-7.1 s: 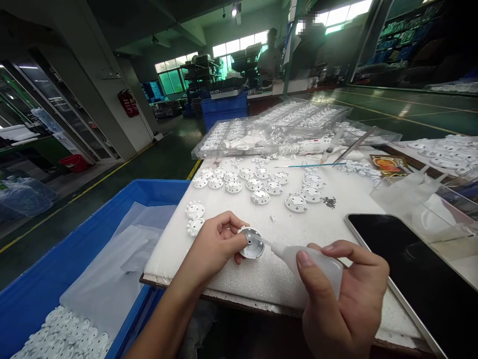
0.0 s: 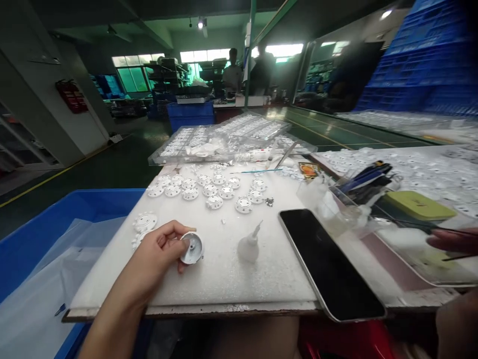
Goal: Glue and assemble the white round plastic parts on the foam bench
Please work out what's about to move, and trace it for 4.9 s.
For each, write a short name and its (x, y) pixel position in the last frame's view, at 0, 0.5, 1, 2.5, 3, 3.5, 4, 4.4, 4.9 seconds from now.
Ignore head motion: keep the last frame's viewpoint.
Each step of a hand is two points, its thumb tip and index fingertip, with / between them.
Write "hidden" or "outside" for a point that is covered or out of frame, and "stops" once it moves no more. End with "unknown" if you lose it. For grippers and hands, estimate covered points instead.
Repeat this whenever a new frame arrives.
white round plastic housing: (191, 248) (193, 248) (216, 272) (230, 281) (228, 275) (226, 270) (223, 264) (226, 266) (231, 275)
small white plastic insert: hidden hidden hidden hidden hidden (218, 167) (218, 256) (220, 259) hidden
left hand: (195, 238)/(194, 239) (196, 238)/(196, 237) (200, 275)/(217, 265) (211, 167)/(208, 171) (220, 162)/(217, 162) (220, 167)/(219, 173) (223, 251)/(225, 254) (219, 253)/(221, 255) (220, 281)/(225, 273)

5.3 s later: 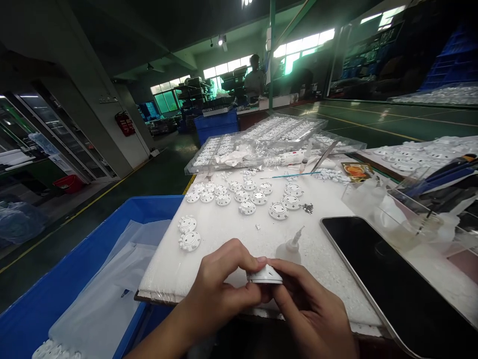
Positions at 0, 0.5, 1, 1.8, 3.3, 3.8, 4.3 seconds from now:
white round plastic housing: (265, 275) (236, 250) (237, 245) (238, 246) stops
translucent glue squeeze bottle: (288, 251) (284, 258) (308, 258) (285, 259) (280, 250) stops
left hand: (255, 285)/(261, 275) (240, 242)/(234, 237) (238, 242)/(234, 239) (241, 244)/(238, 240) stops
right hand: (270, 280)/(265, 267) (277, 261)/(276, 250) (298, 244)/(309, 231) (277, 250)/(289, 238) (363, 241)/(420, 238) unknown

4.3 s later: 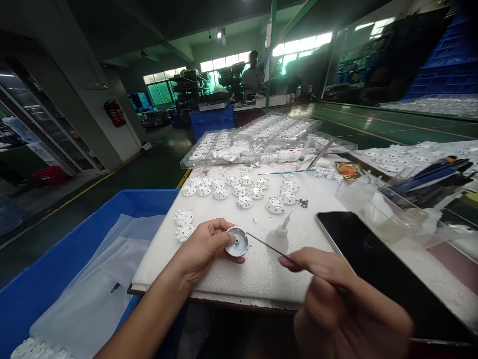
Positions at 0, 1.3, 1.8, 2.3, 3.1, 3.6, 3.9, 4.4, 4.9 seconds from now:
white round plastic housing: (237, 241) (236, 243) (235, 244) (239, 246) (279, 273) (280, 273) (280, 273) (281, 273) (271, 263)
thin metal pick tool: (288, 258) hidden hidden hidden hidden hidden outside hidden hidden
small white plastic insert: hidden hidden hidden hidden hidden hidden hidden (269, 149) (244, 221)
left hand: (240, 237)/(235, 234) (241, 237)/(235, 234) (240, 239)/(237, 235) (242, 243)/(237, 236) (267, 166)/(261, 169) (292, 164)/(288, 163) (292, 163)/(288, 162) (275, 143)/(271, 148) (249, 224)/(247, 216)

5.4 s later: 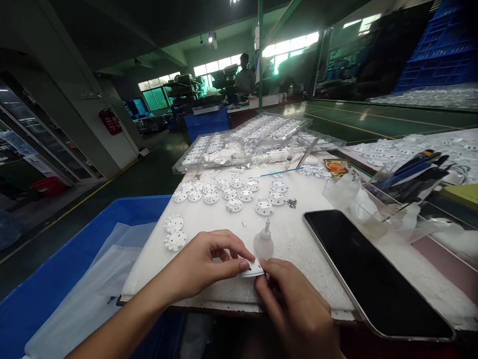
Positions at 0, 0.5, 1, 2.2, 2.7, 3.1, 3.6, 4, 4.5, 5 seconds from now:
white round plastic housing: (252, 268) (254, 266) (250, 266) (250, 262) (247, 264) (230, 243) stops
translucent glue squeeze bottle: (264, 243) (264, 243) (264, 243) (264, 243) (280, 236) (279, 243) (277, 254) (273, 251) (274, 250) (268, 237)
left hand: (251, 265)/(257, 264) (251, 267)/(244, 267) (239, 273)/(239, 271) (240, 264)/(236, 267) (236, 269)/(235, 265) (233, 243)/(222, 235) (232, 238)/(223, 231) stops
right hand: (265, 275)/(258, 265) (263, 274)/(257, 264) (264, 272)/(255, 260) (277, 262)/(283, 237) (269, 242)/(274, 231) unknown

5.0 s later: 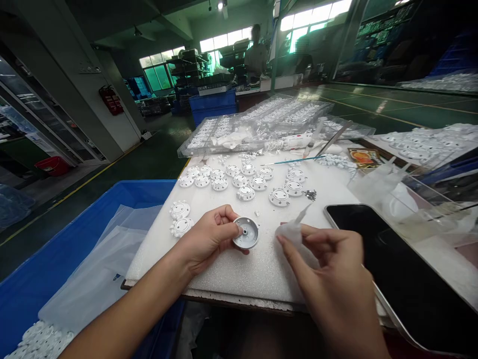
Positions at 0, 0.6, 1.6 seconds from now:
right hand: (283, 239)/(311, 239) outside (357, 298)/(341, 287)

